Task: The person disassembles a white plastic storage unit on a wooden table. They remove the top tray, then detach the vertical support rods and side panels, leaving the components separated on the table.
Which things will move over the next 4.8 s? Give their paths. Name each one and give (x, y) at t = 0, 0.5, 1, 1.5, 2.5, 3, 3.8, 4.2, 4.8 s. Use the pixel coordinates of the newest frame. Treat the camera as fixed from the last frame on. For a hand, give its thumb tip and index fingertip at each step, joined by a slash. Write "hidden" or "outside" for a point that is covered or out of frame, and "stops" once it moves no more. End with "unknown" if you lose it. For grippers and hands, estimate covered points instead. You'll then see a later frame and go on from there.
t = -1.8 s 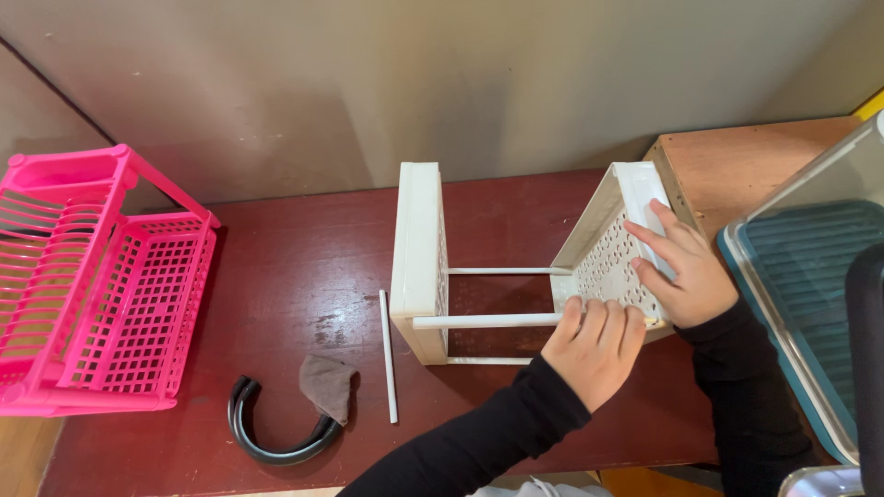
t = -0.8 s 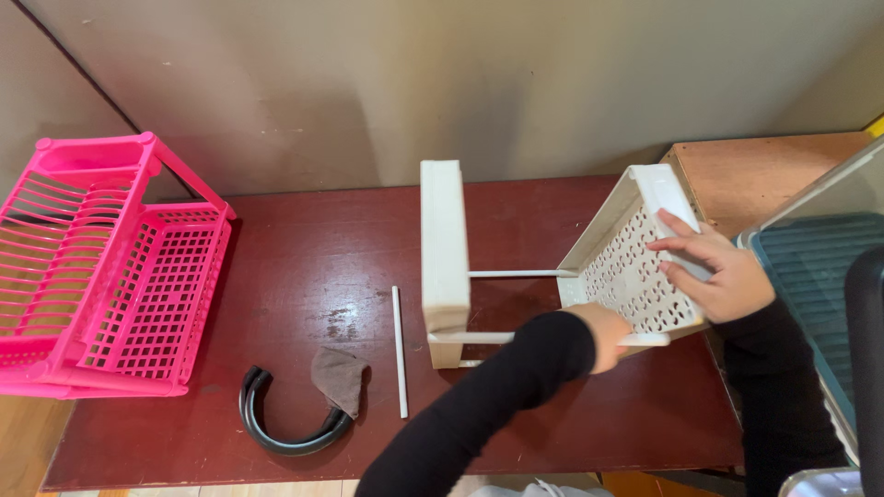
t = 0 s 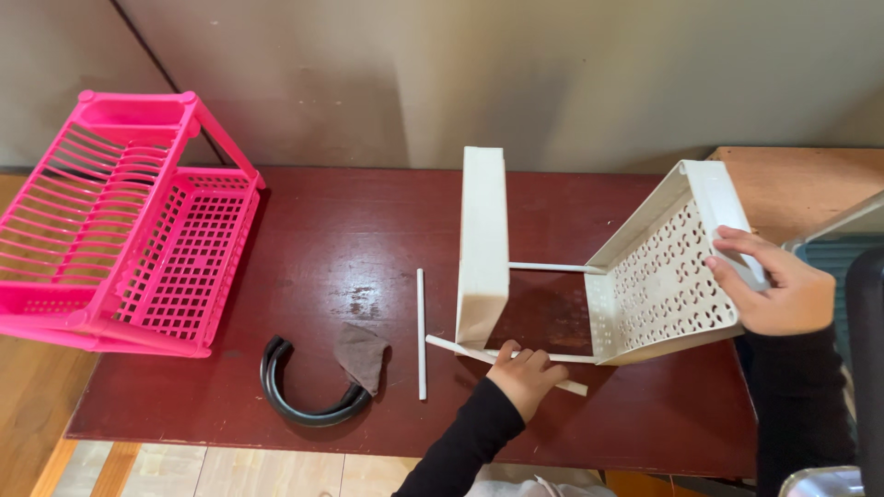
white perforated plastic tray: (482, 248) (482, 248) (482, 248) (482, 248) (456, 232) (463, 242) (467, 246) stops
white perforated plastic tray: (670, 268) (678, 264) (673, 266) (687, 269) (626, 237) (623, 250) (617, 253) stops
white plastic support rod: (506, 364) (440, 336) (420, 331) (408, 332) (419, 335) stops
white plastic support rod: (555, 358) (555, 358) (555, 358) (555, 358) (547, 350) (548, 350) (552, 339) stops
white plastic support rod: (551, 266) (551, 266) (551, 266) (551, 266) (523, 324) (539, 353) (524, 351) stops
left hand: (542, 380)/(559, 377) (461, 373)/(468, 374) (433, 368)/(433, 370) (432, 362)/(444, 355) (469, 290)/(464, 294) (470, 285)/(461, 292) (468, 277)/(469, 282) (465, 273)/(466, 273) (621, 364)/(620, 338)
right hand: (714, 262)/(723, 243) (736, 260)/(743, 253) (740, 253)/(746, 246) (762, 297)/(783, 283) (639, 318)/(669, 303) (639, 320)/(670, 308) (637, 309)/(667, 303) (636, 307)/(666, 303) (619, 296)/(652, 261)

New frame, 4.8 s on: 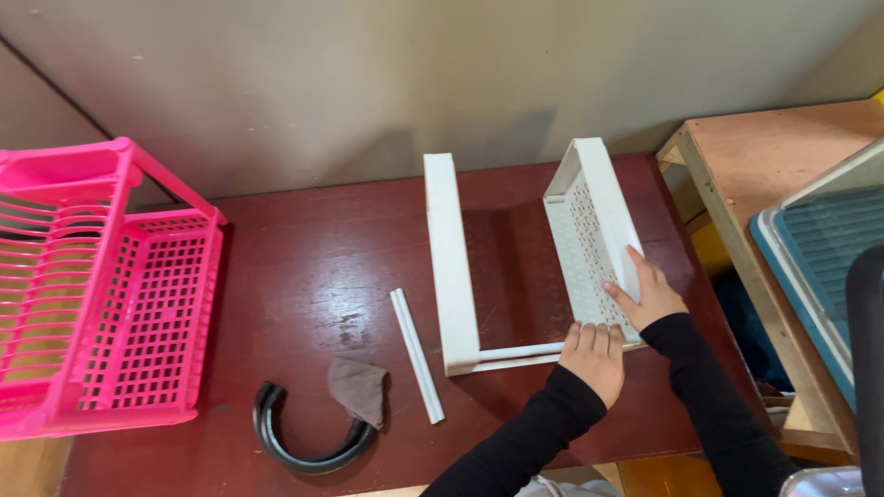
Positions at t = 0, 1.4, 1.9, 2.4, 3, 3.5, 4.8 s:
left hand: (619, 359)/(614, 333) (632, 350)/(610, 323) (642, 345)/(610, 349) (639, 349)/(609, 342) (602, 359)/(594, 335) (611, 345)/(597, 303) (459, 309)/(449, 296)
right hand: (607, 286)/(634, 246) (607, 292)/(628, 244) (606, 290)/(627, 244) (608, 293)/(624, 243) (608, 292)/(624, 244) (604, 287)/(622, 243) (491, 371)/(491, 338)

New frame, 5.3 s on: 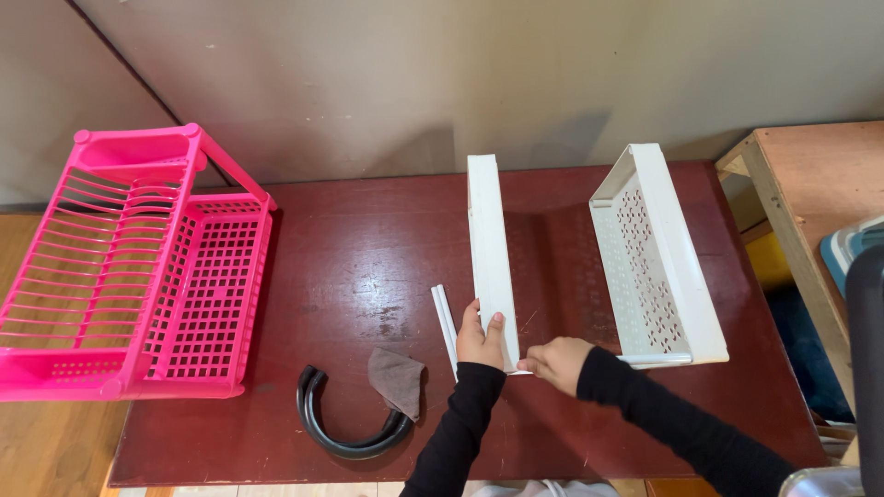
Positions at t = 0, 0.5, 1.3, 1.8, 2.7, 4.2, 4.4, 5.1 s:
white plastic support rod: (608, 360) (602, 358) (604, 357) (609, 358) (610, 355) (611, 359) (594, 358) (586, 359)
left hand: (497, 313)/(487, 299) (497, 314)/(488, 299) (498, 313)/(489, 299) (498, 315)/(488, 299) (498, 313)/(489, 297) (506, 305)/(479, 280) (557, 328)/(543, 294) (667, 353)/(657, 352)
right hand: (520, 365)/(543, 370) (524, 370)/(525, 357) (525, 369)/(528, 358) (522, 364)/(535, 366) (517, 375)/(523, 368) (538, 377)/(544, 350) (618, 329)/(623, 299) (669, 297)/(667, 264)

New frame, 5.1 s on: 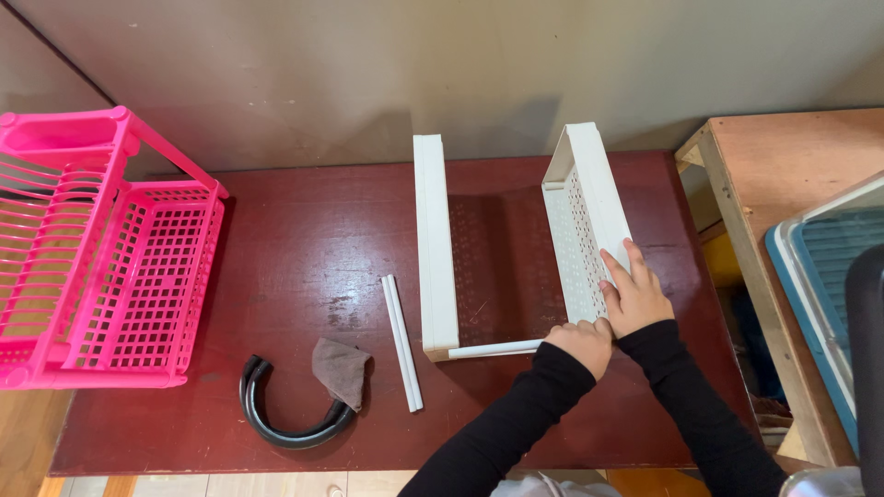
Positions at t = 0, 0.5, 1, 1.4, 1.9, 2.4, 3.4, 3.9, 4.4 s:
left hand: (599, 340)/(590, 340) (599, 343)/(597, 317) (592, 333)/(586, 337) (624, 354)/(588, 347) (573, 339)/(568, 337) (575, 353)/(565, 332) (563, 356)/(549, 321) (554, 363)/(533, 356) (553, 341)/(528, 342)

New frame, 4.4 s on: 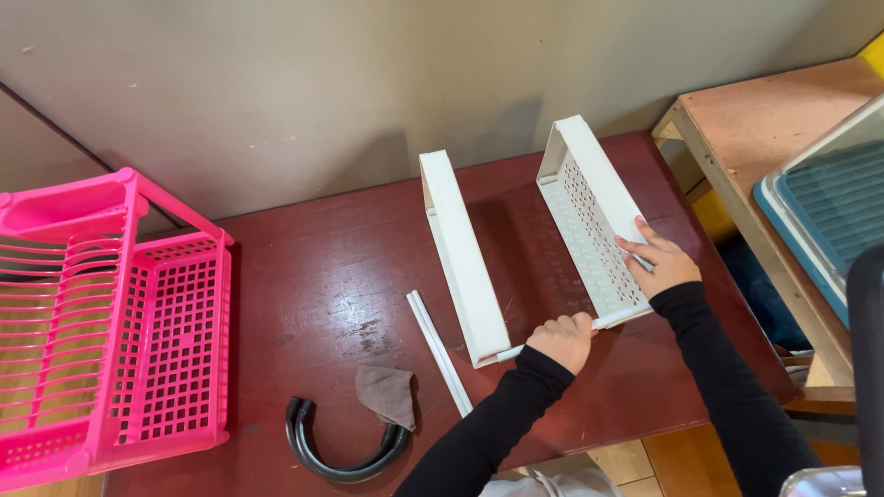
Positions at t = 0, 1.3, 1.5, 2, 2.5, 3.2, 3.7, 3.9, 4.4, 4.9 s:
white perforated plastic tray: (597, 218) (603, 219) (600, 219) (599, 222) (604, 218) (607, 221) (616, 222) (611, 219) (632, 212) (650, 210)
white plastic support rod: (570, 331) (574, 329) (554, 334) (400, 343) (406, 355) (424, 354) (418, 358) stops
white plastic support rod: (543, 343) (543, 343) (543, 343) (543, 343) (543, 343) (543, 343) (554, 342) (551, 339) (577, 325) (610, 302)
left hand: (595, 326)/(572, 332) (589, 345)/(567, 347) (572, 354)/(562, 351) (455, 336)/(452, 324) (443, 356)/(430, 353) (445, 357)/(424, 348) (484, 359)/(480, 354) (475, 349)/(473, 345) (463, 287)/(459, 277) (485, 271)/(454, 225)
right hand: (626, 258)/(619, 241) (631, 254)/(625, 239) (630, 254)/(627, 236) (630, 249)/(628, 234) (635, 246)/(634, 228) (641, 254)/(642, 234) (640, 315)/(631, 292) (635, 318)/(635, 299) (688, 268)/(694, 247) (726, 224)/(734, 211)

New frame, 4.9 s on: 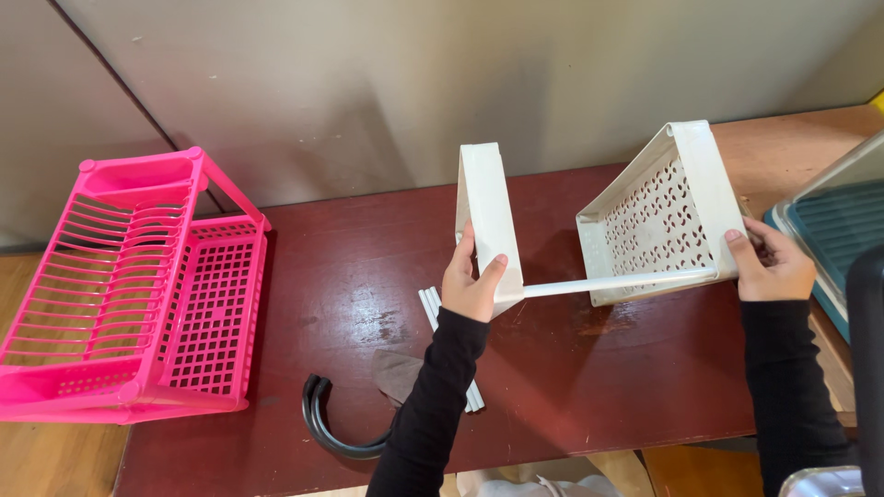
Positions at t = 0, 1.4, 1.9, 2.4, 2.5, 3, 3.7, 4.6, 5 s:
white perforated plastic tray: (488, 228) (478, 224) (477, 228) (487, 219) (493, 211) (508, 259) (503, 278) stops
white perforated plastic tray: (660, 218) (651, 207) (650, 199) (656, 200) (661, 198) (683, 197) (674, 196) (641, 209) (638, 209)
white plastic support rod: (615, 282) (588, 246) (585, 236) (588, 247) (597, 239) (634, 213) (613, 220) (567, 238) (555, 235)
left hand: (503, 257)/(477, 215) (492, 248)/(467, 214) (488, 246)/(464, 212) (503, 242)/(489, 212) (501, 246)/(491, 211) (522, 328)/(526, 296) (522, 356)/(521, 328) (490, 270)/(490, 258) (543, 280)/(548, 248)
right hand: (731, 234)/(740, 223) (515, 289)/(534, 281) (507, 286)/(526, 270) (505, 298)/(532, 284) (517, 285)/(543, 269) (562, 243)/(586, 232) (529, 256)/(552, 240) (669, 244)/(669, 225) (643, 249)/(638, 215)

